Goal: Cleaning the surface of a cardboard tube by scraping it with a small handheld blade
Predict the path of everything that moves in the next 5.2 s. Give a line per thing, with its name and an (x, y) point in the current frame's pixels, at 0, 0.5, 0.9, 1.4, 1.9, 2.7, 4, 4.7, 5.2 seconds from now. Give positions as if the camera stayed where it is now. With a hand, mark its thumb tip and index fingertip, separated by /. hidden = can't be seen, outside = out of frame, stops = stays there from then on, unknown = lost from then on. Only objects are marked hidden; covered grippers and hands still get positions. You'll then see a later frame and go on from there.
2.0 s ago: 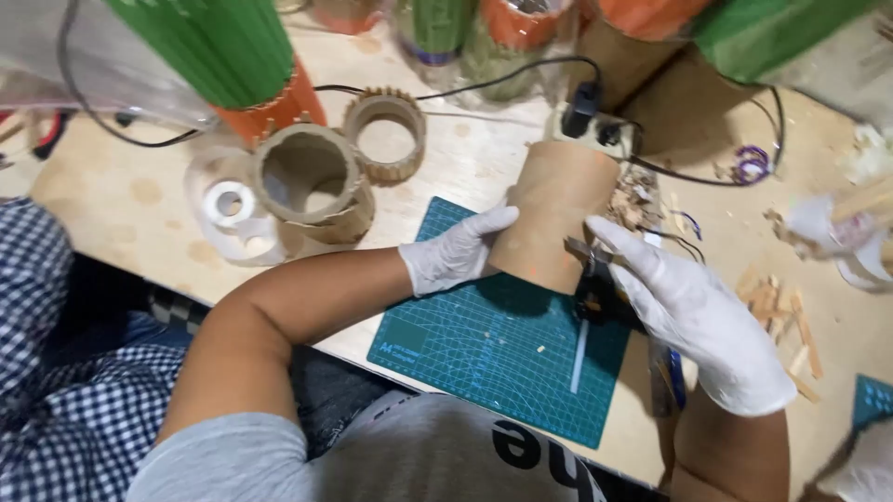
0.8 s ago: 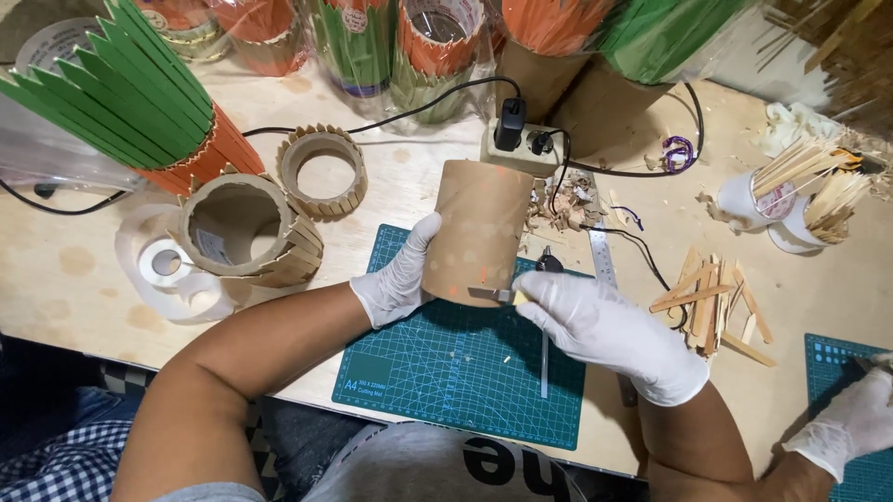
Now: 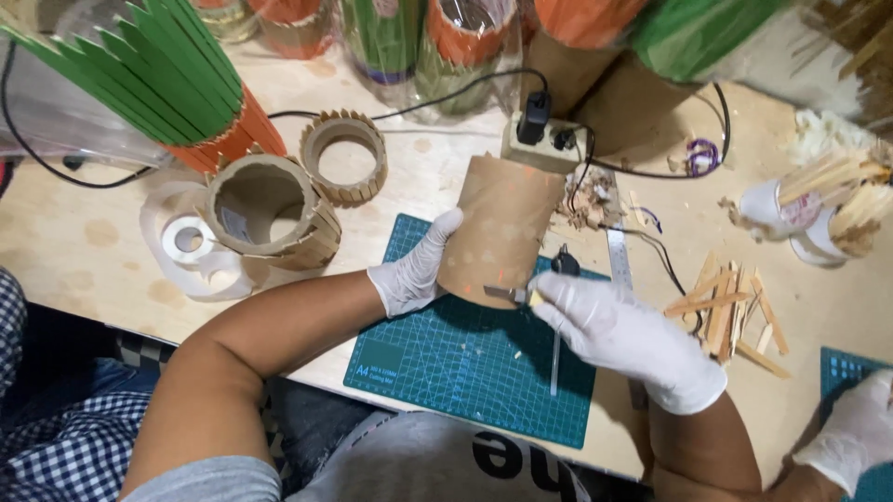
small yellow-handled utility knife: (523, 296) (528, 293) (527, 283) (526, 288) (551, 264) (533, 274) stops
left hand: (466, 201)/(504, 210) (459, 209)/(509, 215) (469, 199)/(507, 206) (470, 203)/(509, 208) (467, 208)/(504, 212) (467, 197)/(500, 199) (489, 210)/(503, 184) (482, 213)/(497, 192) (478, 212)/(495, 193)
right hand: (538, 303)/(534, 284) (543, 302)/(540, 291) (536, 300)/(527, 284) (541, 299)/(530, 285) (559, 286)/(556, 261) (534, 282)/(541, 273) (527, 290)/(555, 288) (525, 286)/(557, 294) (523, 286)/(553, 297)

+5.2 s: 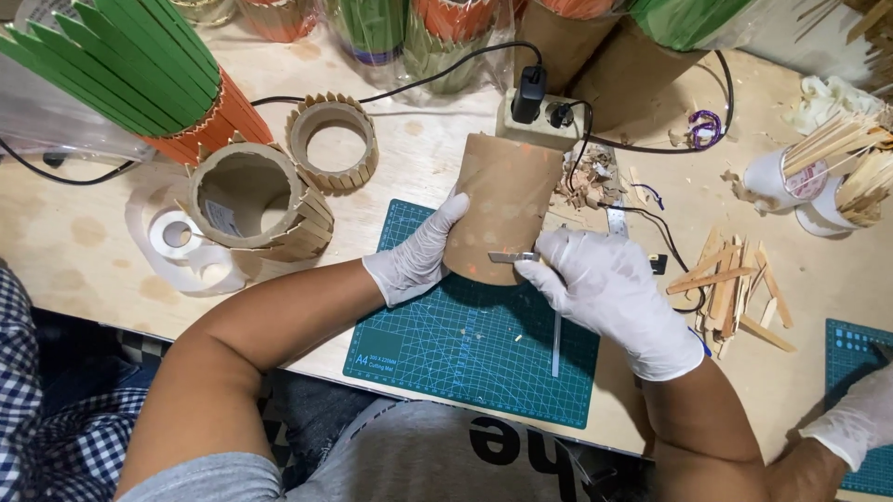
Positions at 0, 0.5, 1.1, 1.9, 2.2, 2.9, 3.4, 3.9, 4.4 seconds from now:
plain brown cardboard tube: (502, 209) (500, 211) (501, 208) (502, 207) (495, 204) stops
small yellow-handled utility knife: (526, 257) (524, 258) (522, 262) (534, 237) (556, 227) (531, 237) (527, 238) (520, 248) (525, 242)
left hand: (473, 195)/(491, 175) (471, 192)/(490, 175) (472, 191)/(489, 174) (473, 190)/(490, 174) (471, 179)/(499, 177) (454, 168)/(490, 173) stops
right hand: (522, 270)/(552, 281) (523, 271)/(550, 272) (522, 270)/(550, 271) (527, 252)/(553, 262) (551, 238)/(568, 237) (525, 246)/(544, 250) (519, 248)/(543, 256) (521, 249)/(545, 259) (526, 242)/(548, 249)

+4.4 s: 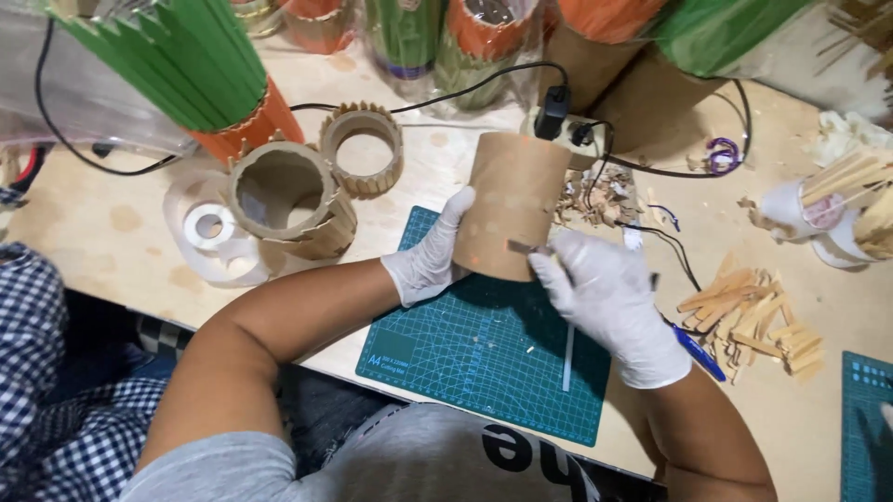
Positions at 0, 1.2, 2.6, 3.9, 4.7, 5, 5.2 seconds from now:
plain brown cardboard tube: (511, 206) (511, 214) (520, 217) (521, 213) (529, 213) (518, 209) (518, 214)
small yellow-handled utility knife: (540, 251) (554, 243) (554, 258) (545, 255) (568, 231) (556, 252) (537, 266)
left hand: (475, 181)/(512, 191) (490, 191)/(525, 200) (504, 206)/(502, 159) (505, 203)/(499, 162) (504, 209)/(511, 174) (498, 204)/(517, 188) (491, 192)/(519, 192)
right hand: (541, 251)/(562, 259) (551, 248)/(562, 256) (554, 263)/(570, 284) (539, 269)/(562, 277) (560, 243)/(574, 239) (556, 260)/(566, 255) (540, 269)/(559, 280)

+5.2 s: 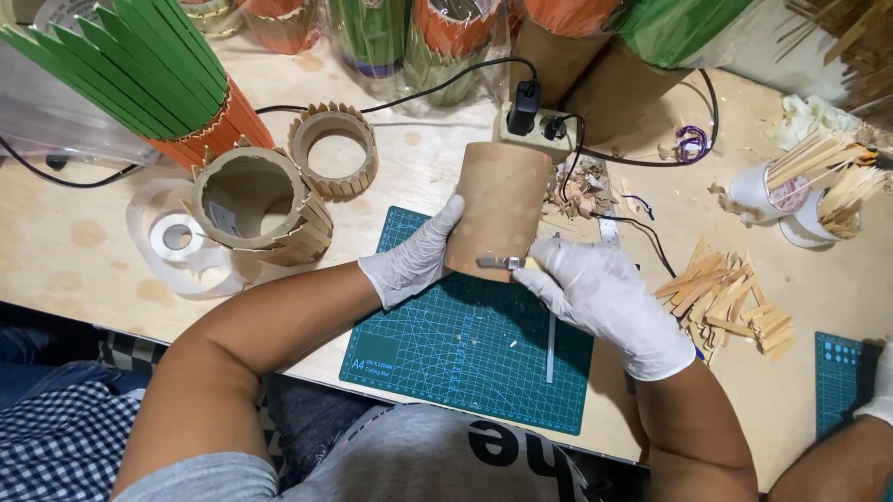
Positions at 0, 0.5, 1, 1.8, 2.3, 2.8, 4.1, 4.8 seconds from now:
small yellow-handled utility knife: (518, 262) (537, 238) (534, 238) (544, 229) (558, 212) (528, 248) (540, 239) (536, 243)
left hand: (469, 189)/(497, 188) (478, 192)/(491, 172) (484, 197)/(482, 164) (493, 214)/(488, 164) (491, 217)/(488, 167) (486, 210)/(484, 160) stops
right hand: (521, 265)/(540, 274) (530, 250)/(555, 269) (526, 257)/(556, 267) (540, 245)/(571, 250) (555, 226)/(574, 225) (529, 245)/(555, 259) (535, 245)/(558, 247) (539, 242)/(554, 256)

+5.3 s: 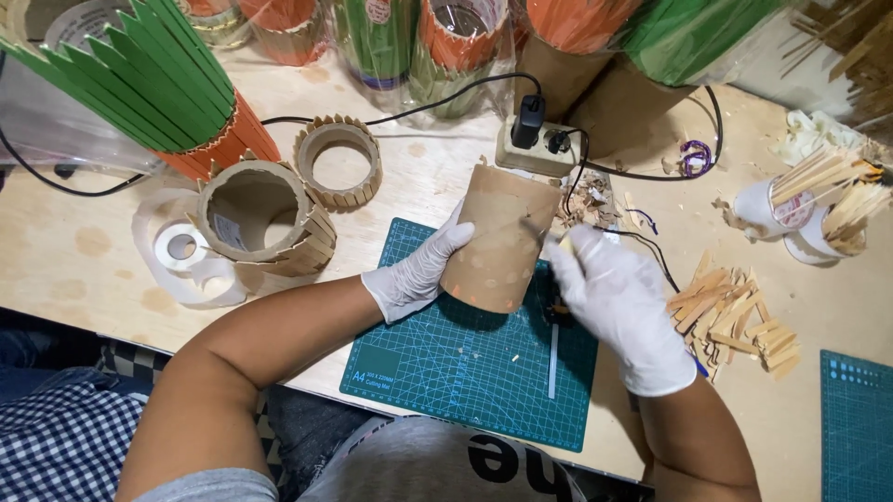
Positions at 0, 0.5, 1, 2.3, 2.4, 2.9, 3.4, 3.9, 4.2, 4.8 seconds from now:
small yellow-handled utility knife: (553, 238) (562, 236) (558, 240) (596, 230) (568, 234) (610, 246) (535, 274) (530, 279) (529, 278) (518, 287)
left hand: (484, 220)/(490, 179) (492, 233)/(498, 184) (491, 230)/(500, 182) (479, 217)/(500, 201) (480, 219)/(501, 205) (479, 229)/(507, 227) (478, 212)/(502, 209) (473, 213)/(492, 202) (473, 210)/(498, 210) (470, 205)/(502, 216)
right hand: (550, 248)/(574, 262) (558, 240)/(576, 248) (562, 244)/(580, 247) (610, 247)/(591, 179) (588, 253)/(570, 188) (624, 227)/(603, 167) (544, 282)/(542, 286) (574, 283)/(540, 270) (530, 279)/(540, 284) (525, 299)/(534, 302)

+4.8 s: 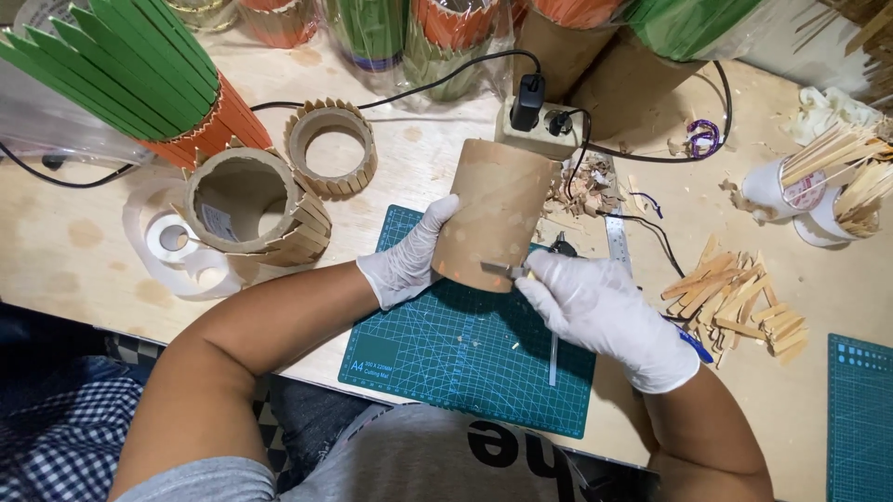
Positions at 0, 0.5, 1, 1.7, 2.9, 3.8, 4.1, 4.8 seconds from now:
small yellow-handled utility knife: (518, 273) (518, 273) (520, 265) (511, 276) (512, 269) (537, 287) (528, 286) (525, 264)
right hand: (524, 285)/(534, 288) (522, 281)/(535, 282) (525, 277)/(535, 275) (514, 288)/(527, 289) (512, 289)/(527, 286) (525, 297)/(520, 288) (512, 292)/(518, 282) (534, 274)/(534, 263)

